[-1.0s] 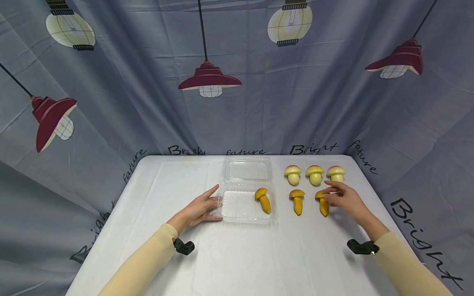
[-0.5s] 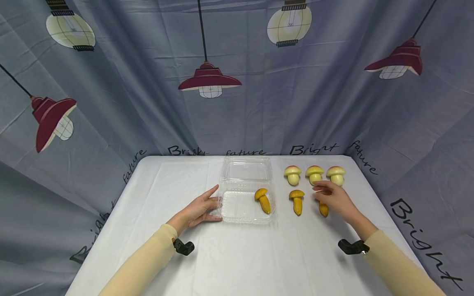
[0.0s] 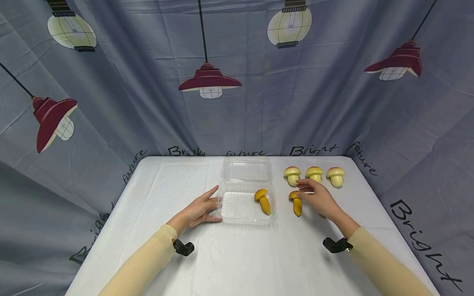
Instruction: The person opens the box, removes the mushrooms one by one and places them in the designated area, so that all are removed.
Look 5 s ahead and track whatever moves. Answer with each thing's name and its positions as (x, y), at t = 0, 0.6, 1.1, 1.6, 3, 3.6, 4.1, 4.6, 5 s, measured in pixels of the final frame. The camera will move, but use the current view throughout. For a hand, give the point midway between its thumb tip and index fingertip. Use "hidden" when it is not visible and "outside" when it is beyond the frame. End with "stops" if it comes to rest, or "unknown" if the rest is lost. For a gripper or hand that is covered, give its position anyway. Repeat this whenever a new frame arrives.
orange-yellow toy mushroom: (263, 201) (263, 201) (263, 201) (263, 201) (254, 204) (251, 204) stops
right hand: (302, 188) (284, 185) (274, 185) (266, 189) (255, 199) (252, 197) (256, 200) (254, 201) (252, 202)

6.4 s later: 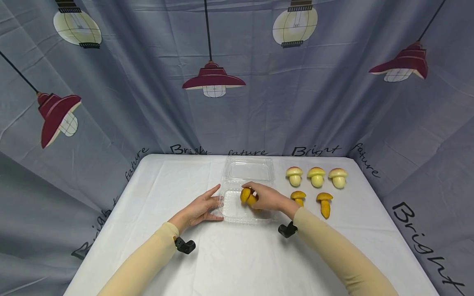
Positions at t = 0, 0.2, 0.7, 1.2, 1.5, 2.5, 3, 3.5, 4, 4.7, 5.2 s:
orange-yellow toy mushroom: (250, 198) (251, 195) (256, 188) (266, 185) (274, 184) (294, 181) (302, 180) (313, 178) (321, 179) (334, 181) (341, 184)
right hand: (252, 197) (253, 194) (257, 186) (268, 183) (275, 182) (297, 180) (306, 177) (316, 175) (325, 175) (339, 178) (346, 180)

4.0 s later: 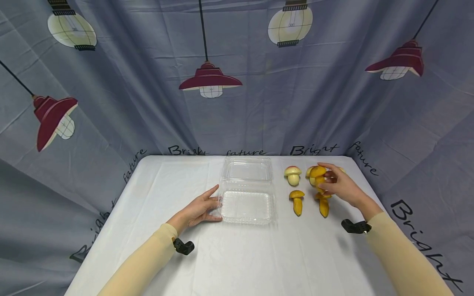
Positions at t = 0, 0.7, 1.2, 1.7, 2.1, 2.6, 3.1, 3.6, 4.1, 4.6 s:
orange-yellow toy mushroom: (319, 178) (332, 180) (339, 183) (343, 186) (346, 188) (348, 192) (346, 200) (344, 202) stops
right hand: (323, 174) (337, 177) (344, 179) (347, 181) (350, 184) (352, 188) (351, 196) (350, 199) stops

